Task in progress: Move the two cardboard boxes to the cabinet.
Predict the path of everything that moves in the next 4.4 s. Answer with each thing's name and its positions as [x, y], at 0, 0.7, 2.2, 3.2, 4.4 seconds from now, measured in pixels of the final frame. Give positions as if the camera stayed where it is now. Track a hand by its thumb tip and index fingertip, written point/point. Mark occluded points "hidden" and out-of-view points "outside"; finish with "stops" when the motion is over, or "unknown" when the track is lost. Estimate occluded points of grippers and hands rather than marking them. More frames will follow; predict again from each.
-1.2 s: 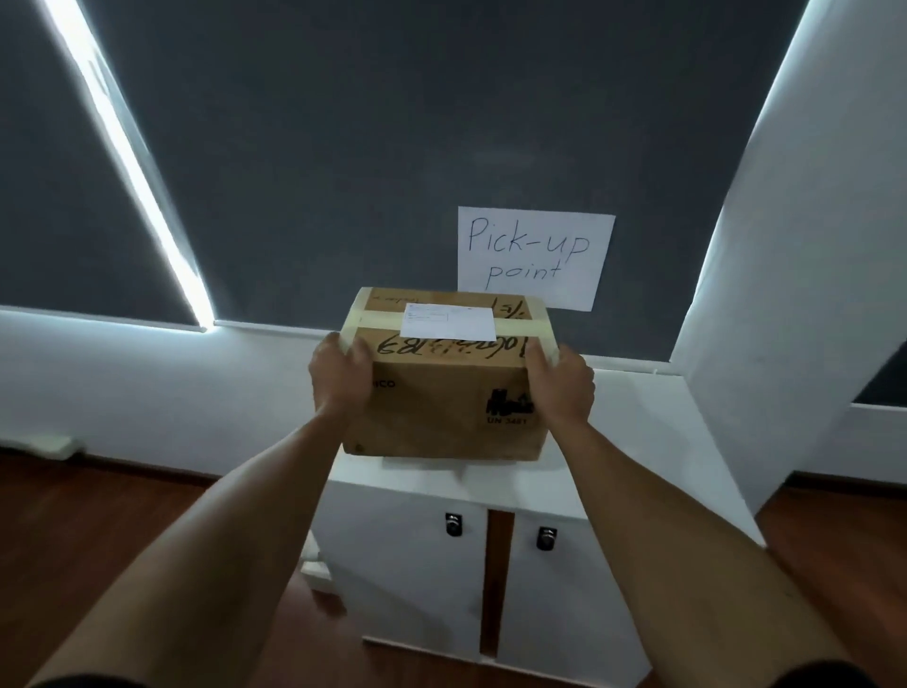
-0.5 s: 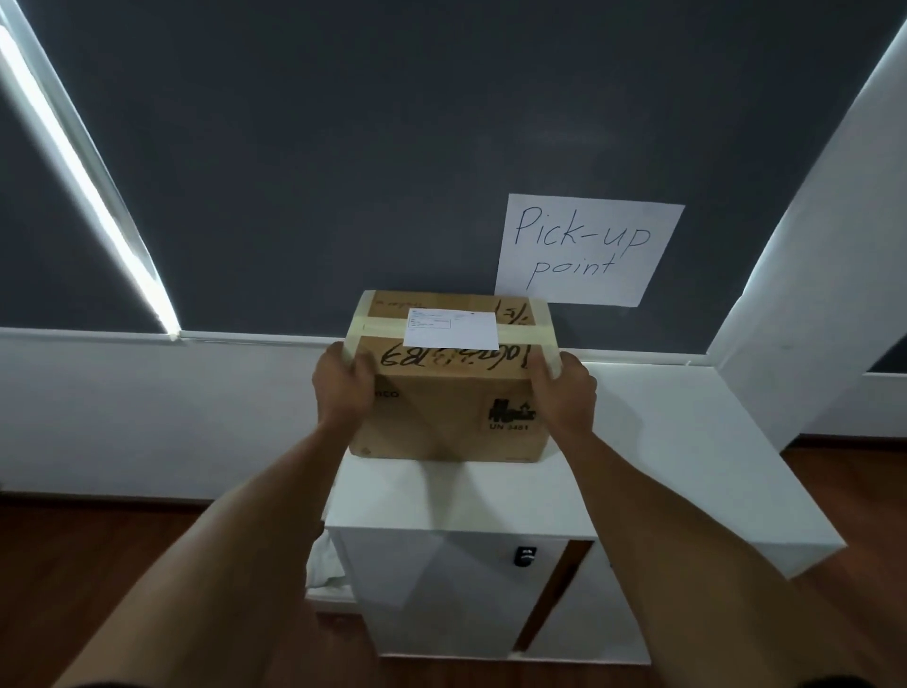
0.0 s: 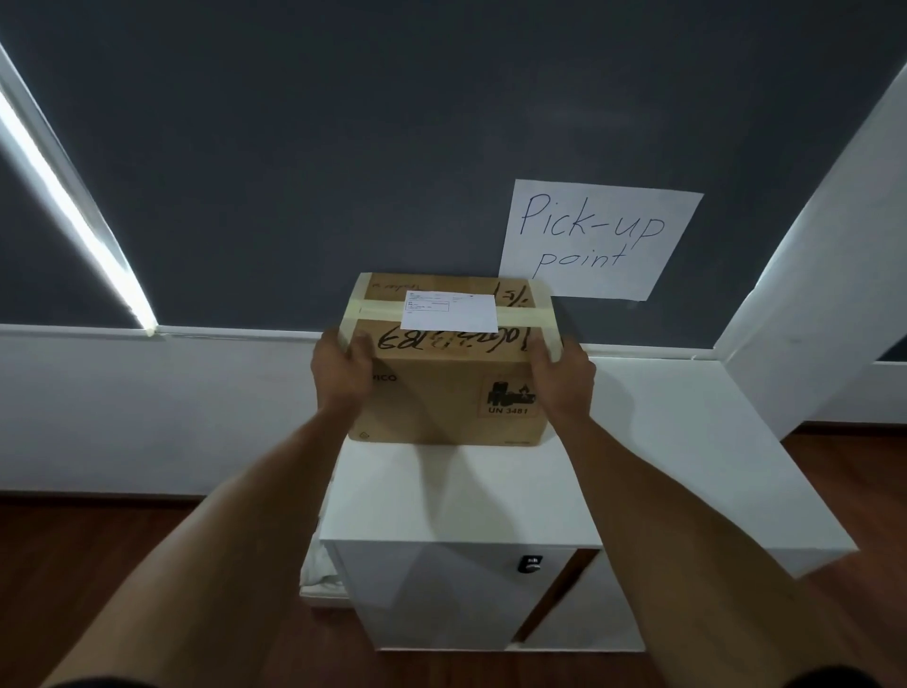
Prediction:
left hand: [358, 334]/[354, 332] [385, 327]/[363, 307] outside unknown

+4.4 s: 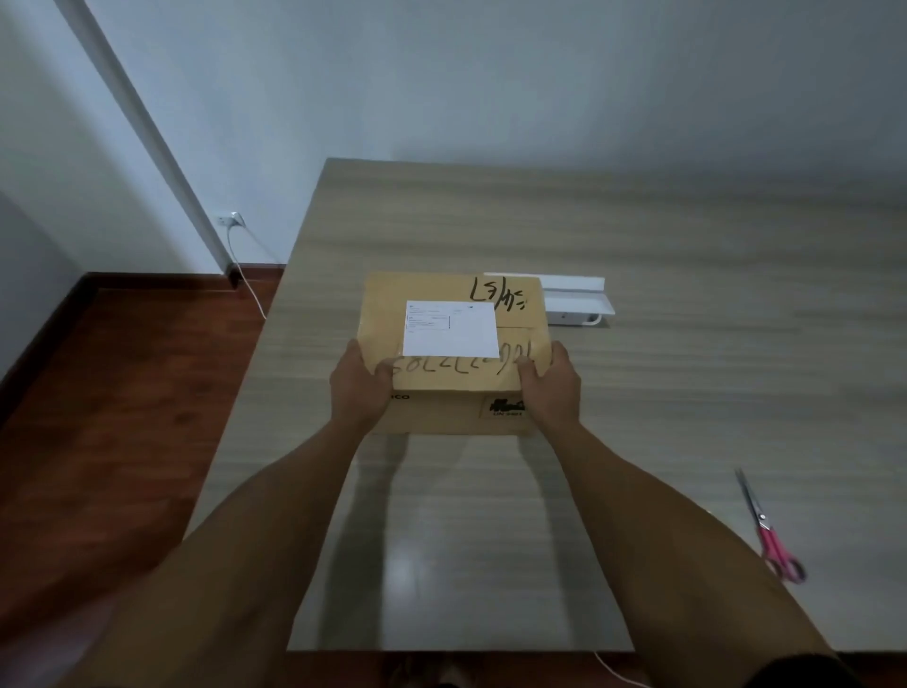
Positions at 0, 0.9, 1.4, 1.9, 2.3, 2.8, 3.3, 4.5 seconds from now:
smaller cardboard box with white label: [452, 355] [391, 286] [167, 407] outside hidden hidden hidden hidden
left hand: [388, 358]/[368, 354] [275, 284]/[260, 293] outside unknown
right hand: [524, 357]/[534, 354] [493, 268]/[503, 277] [287, 347]/[312, 348] outside unknown

